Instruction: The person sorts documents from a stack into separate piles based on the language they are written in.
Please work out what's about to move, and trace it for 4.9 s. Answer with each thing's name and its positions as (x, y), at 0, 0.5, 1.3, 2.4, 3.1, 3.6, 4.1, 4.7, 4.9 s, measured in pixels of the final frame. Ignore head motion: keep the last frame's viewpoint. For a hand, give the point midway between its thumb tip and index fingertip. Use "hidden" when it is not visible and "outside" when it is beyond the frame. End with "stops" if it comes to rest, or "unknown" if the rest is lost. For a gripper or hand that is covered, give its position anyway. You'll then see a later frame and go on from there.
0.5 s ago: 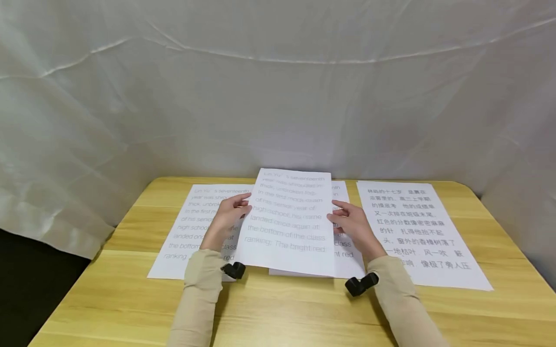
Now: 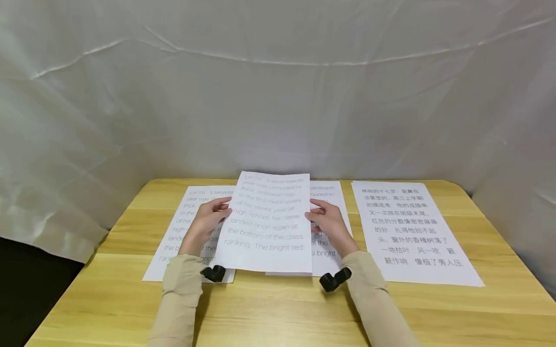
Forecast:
white sheet with English text: (269, 221) (246, 225) (215, 232) (206, 229) stops
left hand: (232, 203) (207, 210) (180, 220) (170, 220) (171, 220) (187, 211) (224, 207) (263, 203) (270, 201)
right hand: (310, 207) (287, 213) (257, 218) (246, 216) (247, 219) (256, 213) (294, 212) (331, 202) (343, 201)

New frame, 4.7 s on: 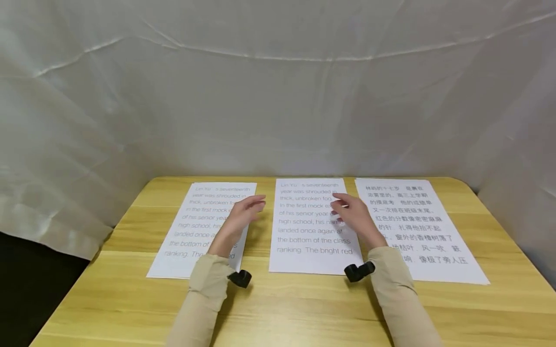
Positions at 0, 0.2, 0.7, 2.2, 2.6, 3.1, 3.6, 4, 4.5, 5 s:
white sheet with English text: (314, 224) (314, 224) (314, 224) (313, 224) (313, 222) (313, 218) (312, 216) (312, 216) (301, 217) (274, 223)
left hand: (266, 201) (273, 199) (277, 201) (280, 212) (281, 205) (275, 206) (274, 203) (273, 201) (260, 205) (235, 210)
right hand: (334, 200) (347, 199) (354, 203) (349, 214) (351, 207) (354, 204) (355, 202) (355, 203) (344, 206) (316, 209)

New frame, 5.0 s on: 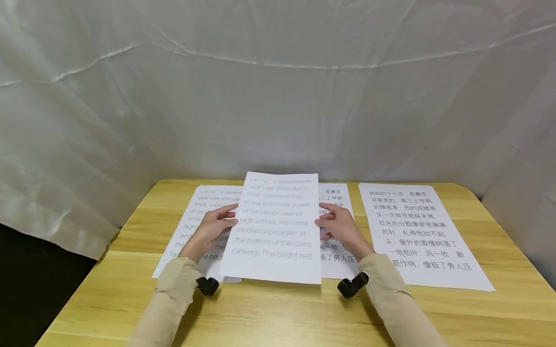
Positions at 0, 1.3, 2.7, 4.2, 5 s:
white sheet with English text: (277, 226) (214, 229) stops
left hand: (239, 213) (181, 215) (178, 218) (260, 203) (277, 206)
right hand: (319, 212) (254, 217) (253, 219) (314, 198) (353, 206)

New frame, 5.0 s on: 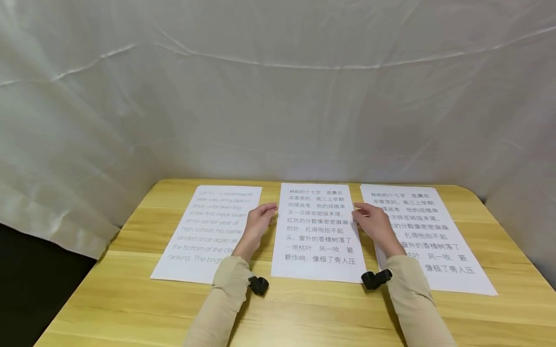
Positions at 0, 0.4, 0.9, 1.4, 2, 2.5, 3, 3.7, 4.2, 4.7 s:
left hand: (277, 207) (279, 210) (281, 216) (279, 221) (281, 213) (281, 209) (277, 211) (272, 211) (270, 212) (285, 220)
right hand: (355, 208) (355, 212) (355, 217) (354, 218) (353, 216) (353, 214) (351, 216) (350, 215) (350, 214) (367, 217)

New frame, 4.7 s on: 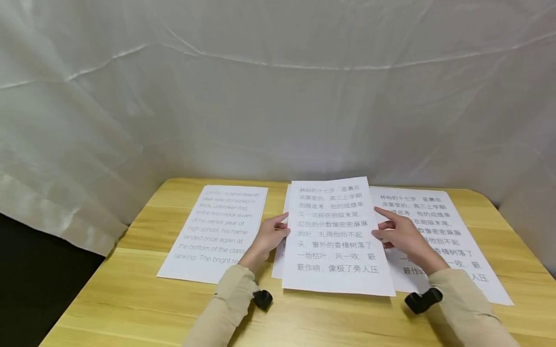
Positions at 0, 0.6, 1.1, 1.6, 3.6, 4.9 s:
white sheet with Chinese text: (334, 233) (367, 237) (390, 238) (419, 242) (428, 239) (428, 240)
left hand: (291, 221) (322, 220) (343, 219) (368, 222) (389, 228) (299, 205)
right hand: (375, 220) (410, 226) (433, 228) (461, 229) (473, 224) (378, 215)

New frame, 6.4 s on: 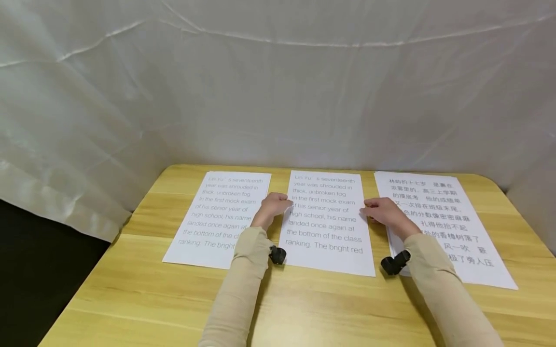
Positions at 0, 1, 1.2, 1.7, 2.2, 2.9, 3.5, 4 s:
white sheet with English text: (326, 220) (329, 210) (330, 208) (325, 211) (311, 217) (266, 219) (235, 220) (224, 219)
left hand: (289, 205) (290, 196) (290, 193) (286, 193) (272, 198) (230, 201) (203, 200) (192, 202)
right hand: (364, 207) (367, 195) (371, 192) (367, 197) (353, 201) (307, 202) (277, 202) (263, 201)

